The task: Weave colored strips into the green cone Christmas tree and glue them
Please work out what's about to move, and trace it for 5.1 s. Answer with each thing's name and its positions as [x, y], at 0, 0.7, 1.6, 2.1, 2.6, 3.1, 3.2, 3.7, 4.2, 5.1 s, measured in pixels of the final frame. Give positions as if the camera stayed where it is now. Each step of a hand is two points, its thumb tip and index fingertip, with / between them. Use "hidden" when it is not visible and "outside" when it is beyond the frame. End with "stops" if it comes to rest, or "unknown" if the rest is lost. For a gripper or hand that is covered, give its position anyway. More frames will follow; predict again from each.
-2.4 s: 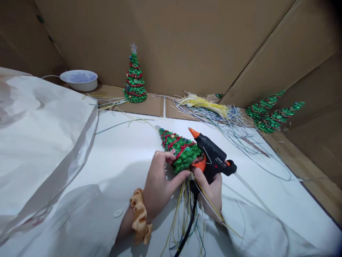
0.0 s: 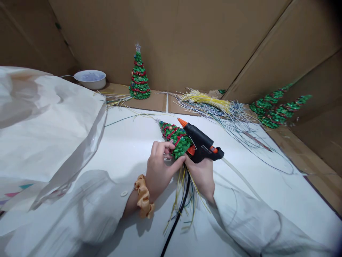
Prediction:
green cone Christmas tree with trailing colored strips: [177, 139] [177, 141] [180, 144] [178, 147] [174, 144] [174, 144] [172, 143] [173, 144] [170, 143] [168, 148]
black and orange hot glue gun: [201, 143] [199, 143] [187, 145] [188, 145] [191, 143] [190, 142] [190, 142] [180, 147] [175, 151] [234, 158]
left hand: [182, 157]/[175, 150] [180, 157]/[176, 149] [177, 155]/[169, 152] [181, 159]/[171, 150] [179, 159]/[171, 152] [180, 158]/[169, 151] [180, 158]/[169, 150] [173, 161]/[168, 154] [165, 163]/[161, 155] [167, 163]/[153, 137]
right hand: [184, 152]/[184, 147] [183, 150]/[185, 150] [180, 155]/[181, 147] [182, 154]/[182, 146] [181, 153]/[181, 147] [181, 153]/[182, 147] [181, 153]/[182, 146] [178, 156]/[176, 149] [173, 162]/[168, 158] [215, 174]/[212, 171]

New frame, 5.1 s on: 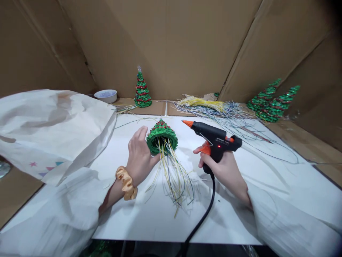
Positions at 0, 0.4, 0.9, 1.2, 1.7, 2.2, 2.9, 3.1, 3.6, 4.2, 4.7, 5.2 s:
black and orange hot glue gun: [215, 138] [217, 146] [219, 146] [217, 147] [209, 157] [190, 154] [183, 151] [184, 151] [185, 151] [185, 151] [185, 151] [184, 148]
left hand: [163, 152]/[148, 127] [170, 152]/[184, 143] [176, 151]/[177, 151] [172, 148]/[174, 148] [178, 140]/[176, 139] [178, 135]/[173, 137] stops
right hand: [201, 154]/[198, 152] [208, 155]/[205, 158] [208, 152]/[207, 156] [207, 153]/[206, 158] [203, 161]/[201, 170] [186, 160]/[184, 165] [179, 157]/[179, 164] [180, 156]/[179, 163] [180, 156]/[182, 166] [180, 156]/[187, 169] [180, 156]/[186, 170] [179, 154]/[185, 165]

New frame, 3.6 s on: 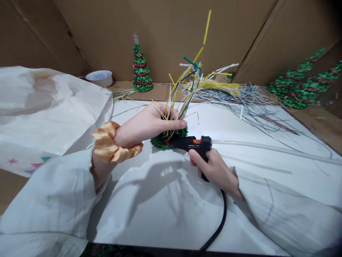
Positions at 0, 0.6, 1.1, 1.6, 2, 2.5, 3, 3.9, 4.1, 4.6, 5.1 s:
black and orange hot glue gun: [195, 145] [195, 144] [195, 144] [195, 141] [223, 143] [225, 152] [194, 159] [189, 157] [188, 155] [191, 151] [194, 137]
right hand: [189, 151]/[191, 162] [189, 151]/[196, 166] [189, 150]/[196, 167] [188, 148]/[195, 161] [219, 147]/[214, 165] [218, 162]/[219, 174] [193, 167]/[199, 167] [191, 165]/[198, 162] [190, 162]/[199, 162] [190, 159]/[196, 159] [191, 145]/[199, 154]

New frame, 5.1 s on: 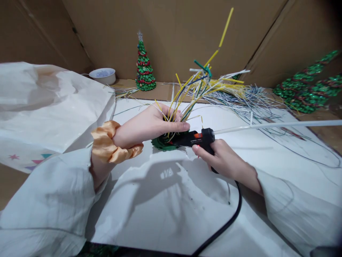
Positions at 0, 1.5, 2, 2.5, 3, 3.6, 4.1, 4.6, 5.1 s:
black and orange hot glue gun: [197, 139] [245, 128] [237, 135] [232, 134] stops
left hand: [189, 128]/[183, 132] [192, 130]/[185, 132] [191, 134]/[184, 134] [190, 133]/[181, 135] [190, 129]/[181, 134] [191, 117]/[184, 129] stops
right hand: [193, 148]/[201, 157] [238, 147]/[236, 138] [237, 148]/[240, 144] [171, 149]/[171, 143] [170, 142]/[170, 144] [171, 143]/[170, 144] [171, 143]/[169, 145] [171, 143]/[169, 144] [172, 145]/[164, 143]

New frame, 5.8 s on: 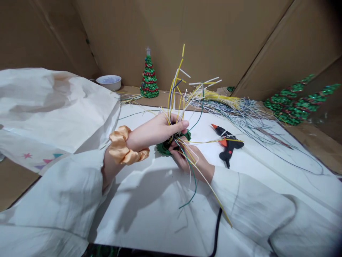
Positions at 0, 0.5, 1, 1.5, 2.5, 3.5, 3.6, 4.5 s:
right hand: [173, 151]/[170, 148] [175, 152]/[171, 150] [170, 157]/[170, 150] stops

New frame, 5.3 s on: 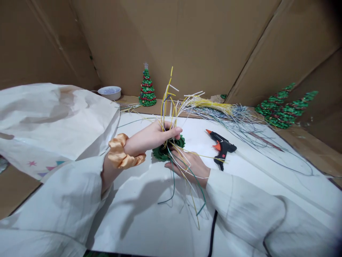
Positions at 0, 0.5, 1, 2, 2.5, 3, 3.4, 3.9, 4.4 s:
black and orange hot glue gun: [222, 145] [222, 145] [223, 143] [230, 146] [230, 146] [230, 146] [227, 142] [225, 141] [224, 142]
right hand: [167, 165]/[169, 158] [172, 175]/[171, 159] [213, 152]/[218, 150] [243, 107]/[237, 120] [207, 127]/[203, 130] [245, 98]/[238, 100] [230, 157]/[231, 154] [226, 151]/[223, 150] [228, 155]/[228, 159]

